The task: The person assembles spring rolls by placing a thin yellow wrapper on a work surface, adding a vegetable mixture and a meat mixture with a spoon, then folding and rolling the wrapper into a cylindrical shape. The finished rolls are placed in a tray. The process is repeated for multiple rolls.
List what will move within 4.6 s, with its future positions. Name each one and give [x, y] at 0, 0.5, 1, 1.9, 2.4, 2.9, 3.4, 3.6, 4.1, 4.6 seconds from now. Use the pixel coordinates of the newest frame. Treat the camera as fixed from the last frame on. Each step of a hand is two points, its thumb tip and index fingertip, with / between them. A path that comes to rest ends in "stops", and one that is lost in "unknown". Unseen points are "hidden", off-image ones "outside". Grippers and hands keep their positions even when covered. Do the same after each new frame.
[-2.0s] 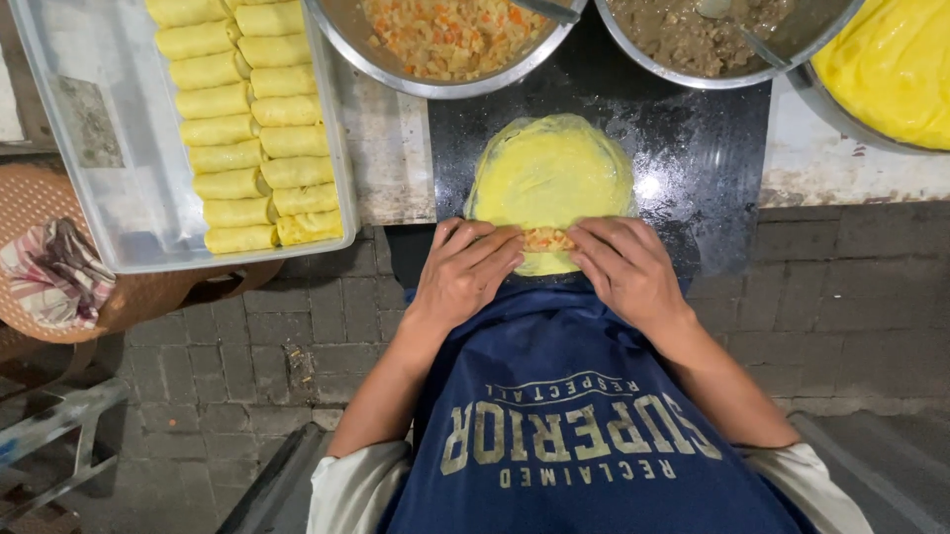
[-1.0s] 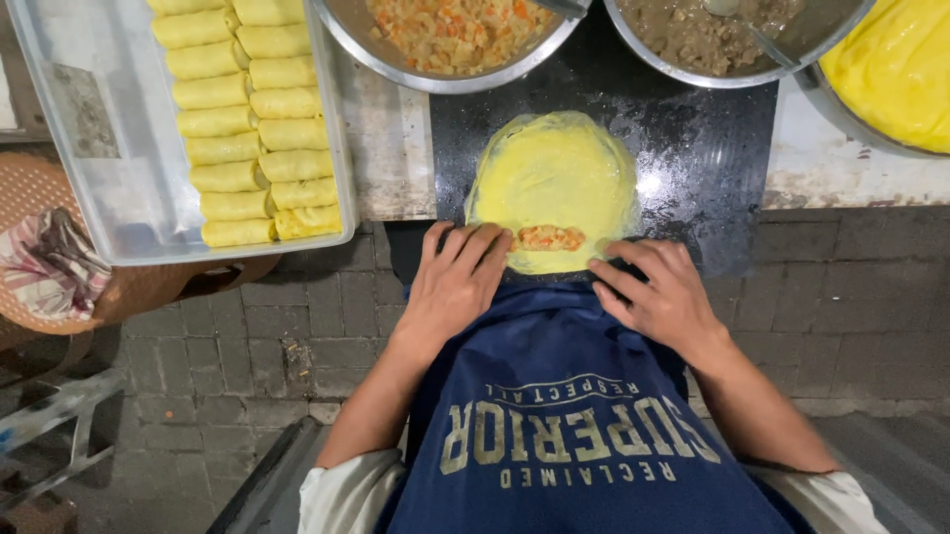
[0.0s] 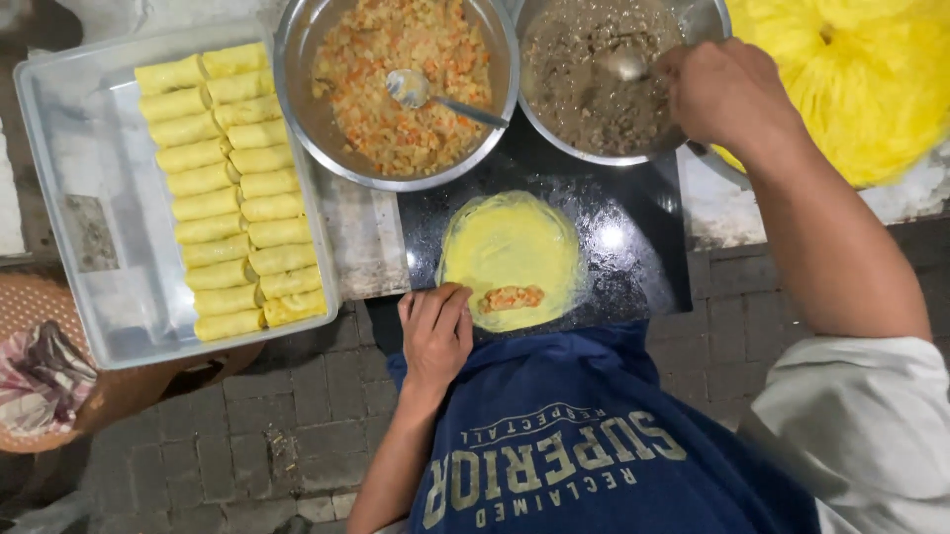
metal meat spoon: [650, 68] [601, 59] [587, 81] [603, 126] [621, 138] [542, 269] [542, 278] [555, 276] [575, 271] [561, 276]
left hand: [465, 301]/[471, 289] [461, 297]/[465, 287] [462, 297]/[467, 287] [465, 296]/[468, 288] [467, 299]/[470, 291] [492, 306]/[496, 294] [503, 298]/[507, 296] [501, 300]/[501, 294] [528, 288]/[525, 283] [511, 305]/[516, 292]
right hand: [679, 85]/[657, 79] [644, 73]/[614, 63] [608, 82]/[580, 78] [618, 131]/[598, 122] [638, 147]/[623, 141] [567, 267]/[546, 263] [571, 285]/[555, 278] [585, 287]/[565, 277] [601, 281]/[584, 277] [590, 282]/[572, 278]

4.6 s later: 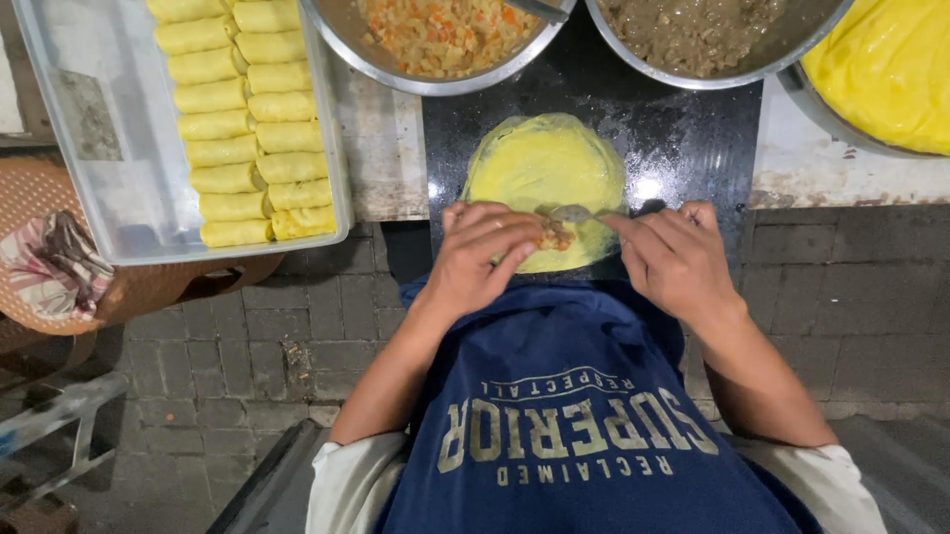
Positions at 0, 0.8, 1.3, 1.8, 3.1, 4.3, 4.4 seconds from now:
metal meat spoon: [598, 217] [608, 226] [606, 218] [638, 204] outside outside [678, 7]
left hand: [536, 244]/[544, 230] [512, 230]/[527, 222] [505, 222]/[517, 220] [544, 239]/[552, 236] [551, 249]/[562, 219] [530, 241]/[531, 211] [526, 241]/[528, 210]
right hand: [631, 227]/[610, 221] [634, 237]/[616, 232] [632, 229]/[616, 222] [667, 221]/[654, 211] outside outside outside

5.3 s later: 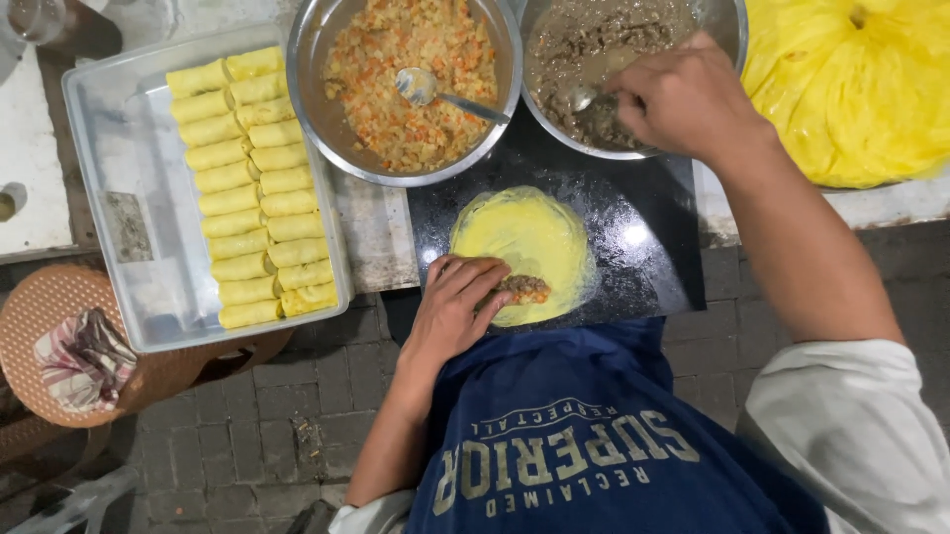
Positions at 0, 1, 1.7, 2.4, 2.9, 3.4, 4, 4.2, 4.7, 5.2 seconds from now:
metal meat spoon: [606, 96] [617, 117] [617, 115] [614, 108] [623, 113] [623, 123] [627, 118] [626, 113] [585, 268] [580, 268]
left hand: [509, 294]/[509, 268] [550, 202]/[552, 172] [552, 133]/[554, 123] [536, 169]/[544, 161] [507, 300]/[514, 295] [492, 302]/[494, 295] [492, 299]/[507, 281] [480, 290]/[487, 275] [508, 302]/[509, 292] [540, 309]/[526, 295]
right hand: [630, 88]/[608, 88] [636, 110]/[617, 108] [638, 105]/[619, 106] [638, 99]/[619, 98] [647, 123]/[636, 107] [636, 132]/[654, 139] [645, 121]/[655, 120] [644, 125]/[648, 109] [616, 270]/[600, 264] [596, 284]/[607, 289]

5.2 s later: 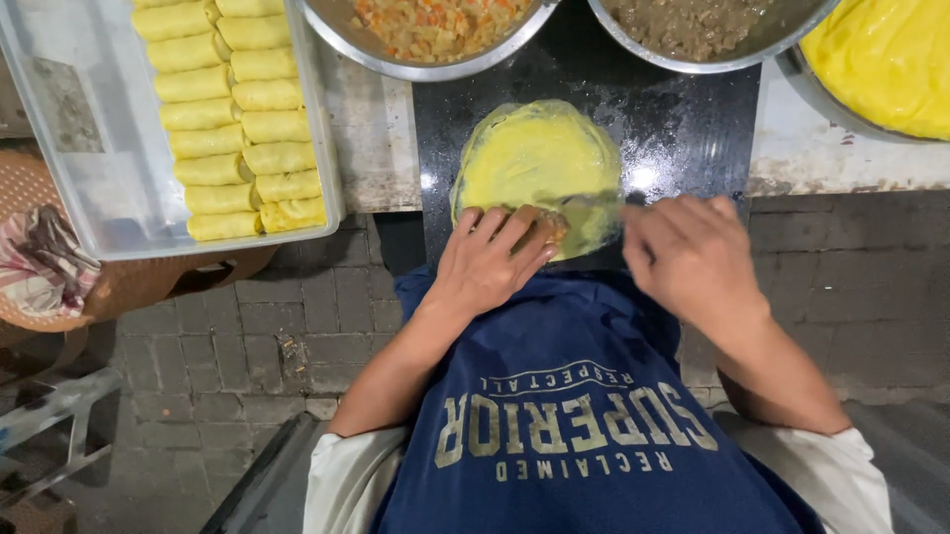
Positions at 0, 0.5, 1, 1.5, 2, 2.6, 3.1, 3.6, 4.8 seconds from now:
metal meat spoon: [612, 203] [782, 1] [735, 9] stops
left hand: [561, 247]/[546, 230] [520, 239]/[521, 238] [523, 268]/[511, 255] [524, 254]/[516, 248] [524, 237]/[523, 228] [522, 225]/[520, 216] [516, 196]/[520, 196] [534, 235]/[531, 200] [529, 217]/[527, 192]
right hand: [627, 225]/[637, 231] [802, 13]/[788, 20] [735, 18]/[751, 10] [574, 254]/[592, 231] [532, 242]/[531, 219] [533, 239]/[534, 205] [535, 210]/[530, 199] [538, 220]/[538, 187] [547, 209]/[541, 187]

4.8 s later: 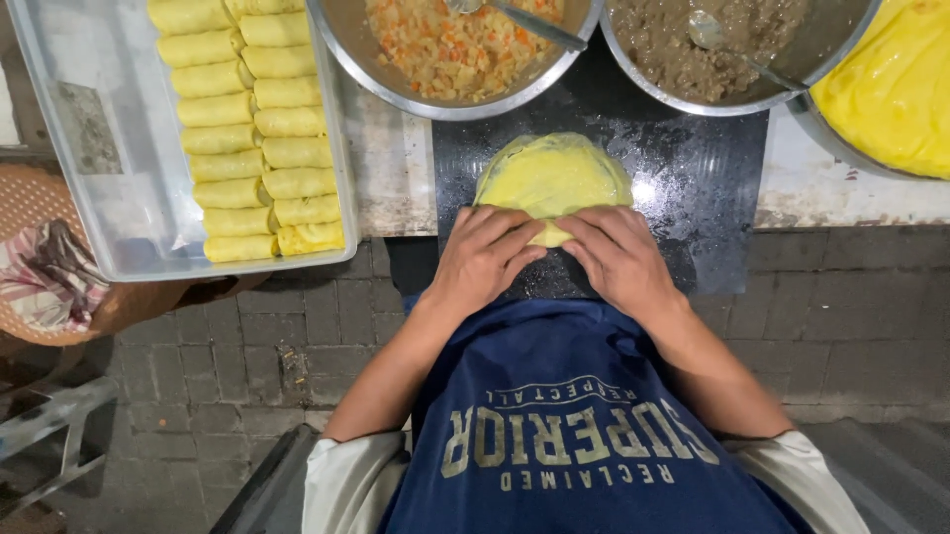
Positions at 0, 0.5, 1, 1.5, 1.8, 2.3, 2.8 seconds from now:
left hand: [545, 250]/[544, 225] [491, 248]/[487, 238] [533, 254]/[542, 244] [536, 263]/[554, 254] [538, 245]/[558, 228] [528, 203]/[502, 155] [536, 217]/[541, 197]
right hand: [563, 242]/[557, 220] [613, 244]/[614, 235] [567, 245]/[555, 240] [561, 256]/[553, 244] [561, 243]/[560, 208] [577, 219]/[605, 174] [572, 215]/[575, 194]

